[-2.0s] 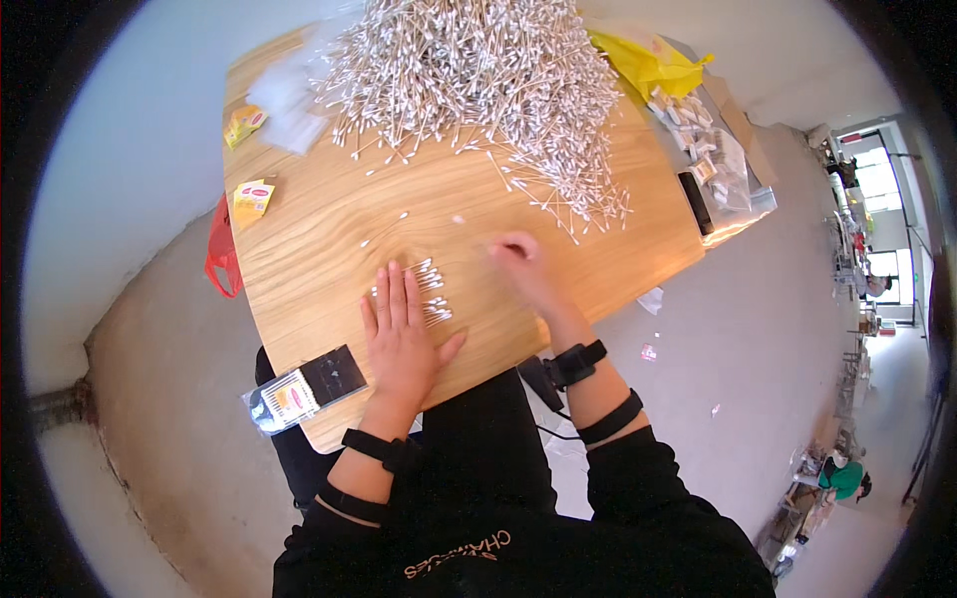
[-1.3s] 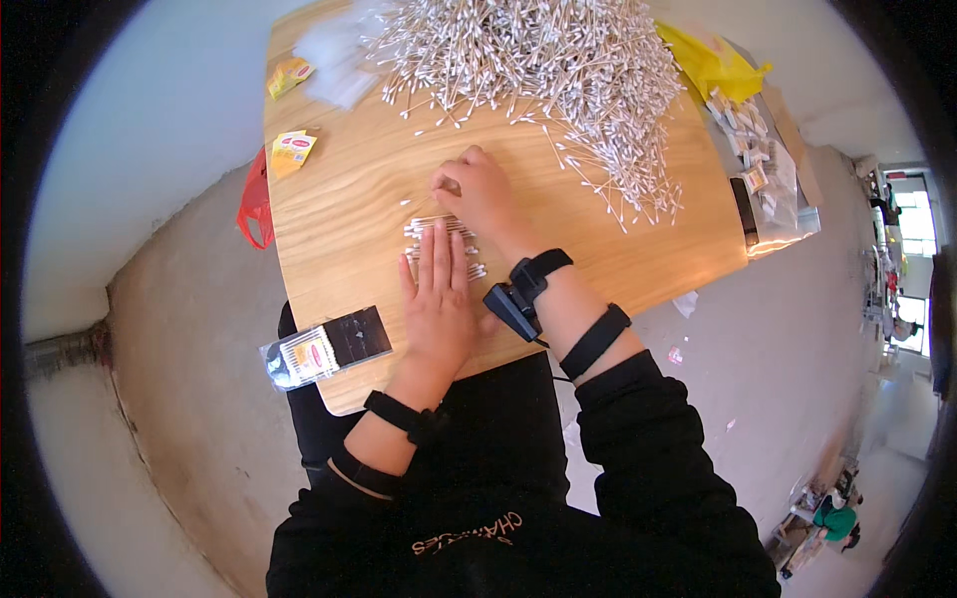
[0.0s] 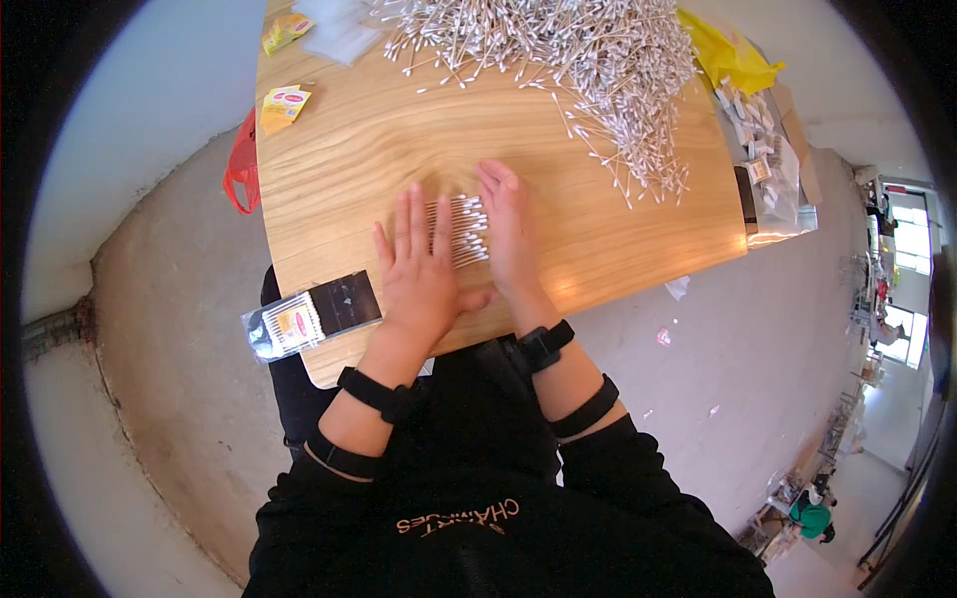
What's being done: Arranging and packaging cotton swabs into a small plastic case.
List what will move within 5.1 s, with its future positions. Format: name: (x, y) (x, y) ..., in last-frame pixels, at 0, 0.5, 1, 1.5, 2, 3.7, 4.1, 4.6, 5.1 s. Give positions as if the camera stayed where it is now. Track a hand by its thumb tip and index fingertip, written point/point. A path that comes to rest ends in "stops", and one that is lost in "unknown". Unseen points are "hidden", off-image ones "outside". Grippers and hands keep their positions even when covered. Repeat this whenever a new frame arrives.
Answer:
small row of cotton swabs: (450, 232) (448, 236) (448, 229) (446, 234) (449, 237) (441, 264) stops
larger bunch of cotton swabs: hidden hidden hidden hidden hidden (511, 56) (487, 137) (469, 144) (469, 139)
right hand: (509, 181)/(488, 163) (510, 179)/(480, 159) (528, 187)/(497, 164) (514, 182)/(483, 160) (476, 198)/(485, 170) (490, 50)/(527, 44) (496, 135)/(494, 125) (374, 160)/(378, 115) (477, 162)/(485, 133)

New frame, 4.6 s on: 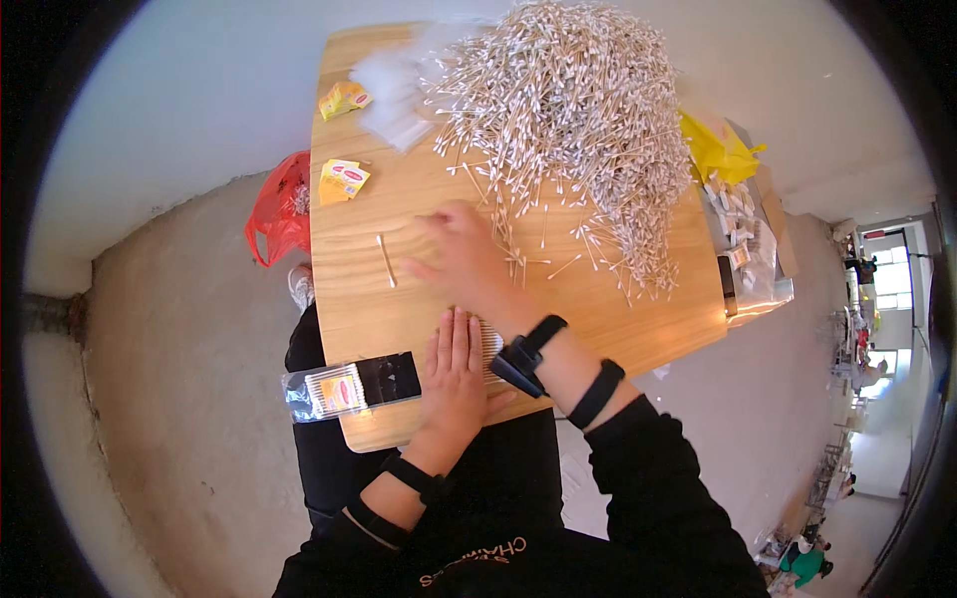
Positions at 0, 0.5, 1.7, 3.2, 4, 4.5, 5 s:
larger bunch of cotton swabs: (505, 248) (506, 244) (513, 278) (502, 293) (495, 292) stops
left hand: (511, 393)/(473, 322) (509, 394)/(471, 317) (505, 393)/(471, 316) (496, 398)/(476, 297) (502, 394)/(481, 287) (503, 385)/(481, 284) unknown
right hand: (421, 251)/(430, 209) (506, 261)/(515, 236) (505, 282)/(517, 263) (509, 288)/(512, 282) (501, 278)/(503, 263) (511, 224)/(515, 212) (463, 198)/(493, 181)

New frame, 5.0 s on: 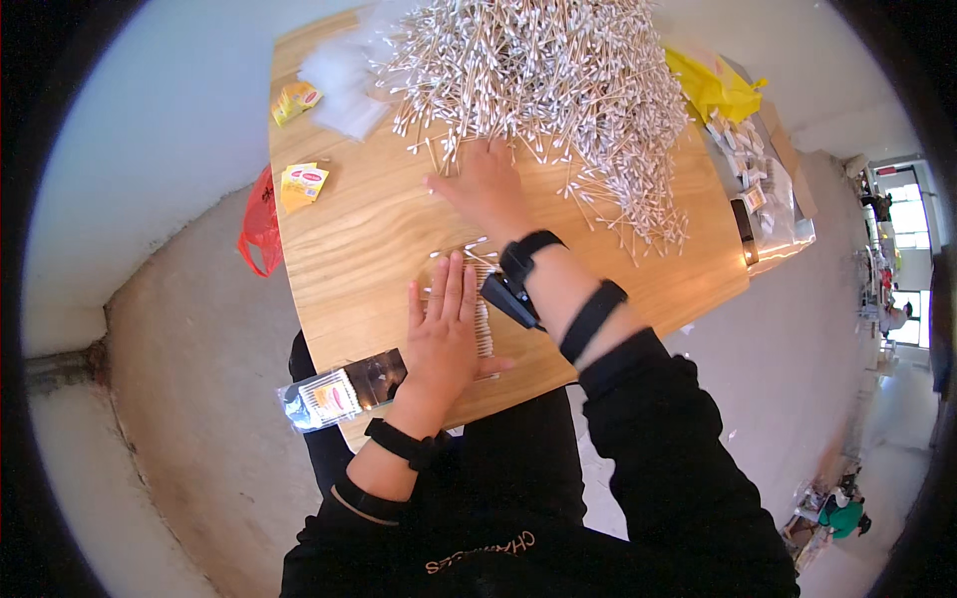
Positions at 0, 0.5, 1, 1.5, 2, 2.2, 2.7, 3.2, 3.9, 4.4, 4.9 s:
larger bunch of cotton swabs: (465, 269) (473, 254) (478, 252) (478, 252) (477, 245) (471, 247) (475, 247) (471, 247) (473, 252) (472, 242) (471, 239)
right hand: (442, 174)/(472, 151) (483, 243)/(473, 230) (474, 176)/(473, 146) (477, 200)/(470, 176) (484, 213)/(483, 204) (480, 214)/(481, 206) (481, 215)/(478, 206) (493, 198)/(496, 193) (462, 208)/(458, 191) (475, 167)/(476, 158) (478, 193)/(472, 188)

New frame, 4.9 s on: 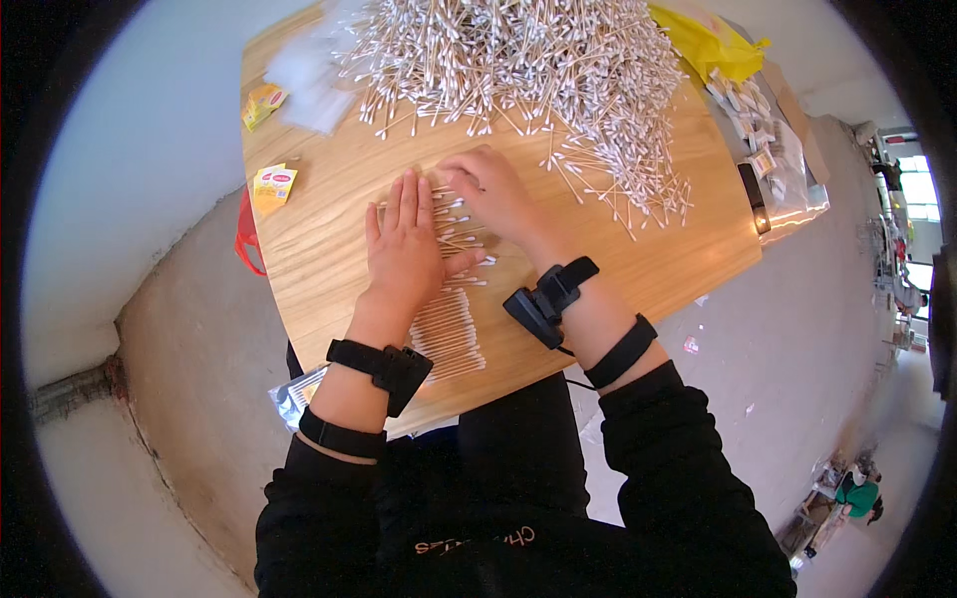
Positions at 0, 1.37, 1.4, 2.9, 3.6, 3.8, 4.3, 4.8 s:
larger bunch of cotton swabs: (446, 224) (443, 240) (443, 241) (443, 242) (434, 241) stops
left hand: (478, 257)/(423, 177) (481, 304)/(424, 208) (481, 306)/(426, 211) unknown
right hand: (449, 175)/(445, 170) (490, 231)/(493, 210) (492, 243)/(495, 224) (459, 222)/(464, 213) (476, 226)/(471, 199) (483, 255)/(485, 237) (471, 247)/(476, 237) (466, 258)/(472, 249)

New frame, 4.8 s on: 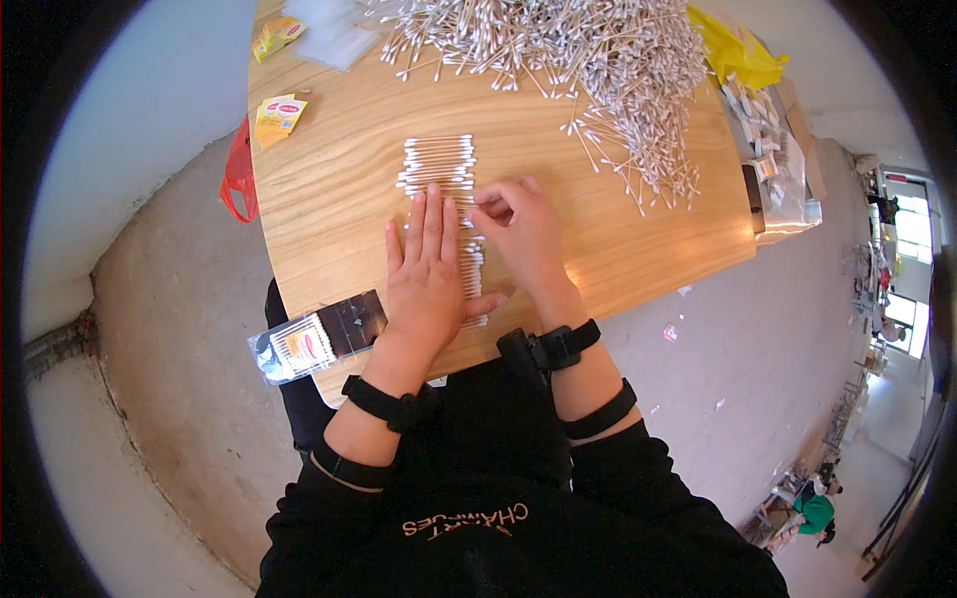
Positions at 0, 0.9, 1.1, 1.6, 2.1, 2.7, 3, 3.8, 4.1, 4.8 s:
right hand: (474, 210)/(480, 202) (472, 220)/(474, 209) (470, 216)/(473, 210) (472, 236)/(476, 225) (479, 234)/(484, 222) (508, 208)/(512, 189) (478, 205)/(479, 172) (491, 141)/(491, 122) (501, 136)/(497, 115) (494, 184)/(485, 154)

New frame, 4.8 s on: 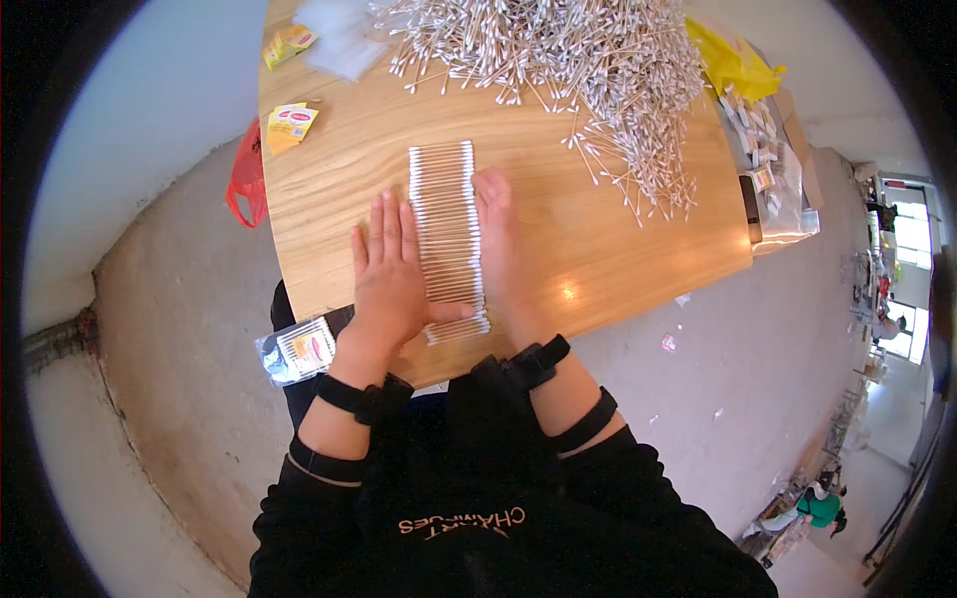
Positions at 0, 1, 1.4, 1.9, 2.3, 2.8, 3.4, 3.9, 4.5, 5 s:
small row of cotton swabs: (455, 306) (454, 311) (454, 313) (454, 313) (454, 313) (454, 313) (454, 313) (451, 321) (424, 334) (369, 325)
left hand: (464, 312)/(396, 203) (473, 361)/(404, 276) (490, 372)/(449, 291) (487, 360)/(442, 287) (492, 362)/(442, 284) (494, 364)/(443, 284) unknown
right hand: (499, 197)/(490, 167) (528, 265)/(496, 233) (559, 262)/(502, 231) (572, 259)/(513, 227) (577, 260)/(517, 229) (565, 249)/(513, 229) (573, 251)/(522, 237) (465, 274)/(471, 266) (464, 280)/(449, 250) (417, 261)/(421, 227)

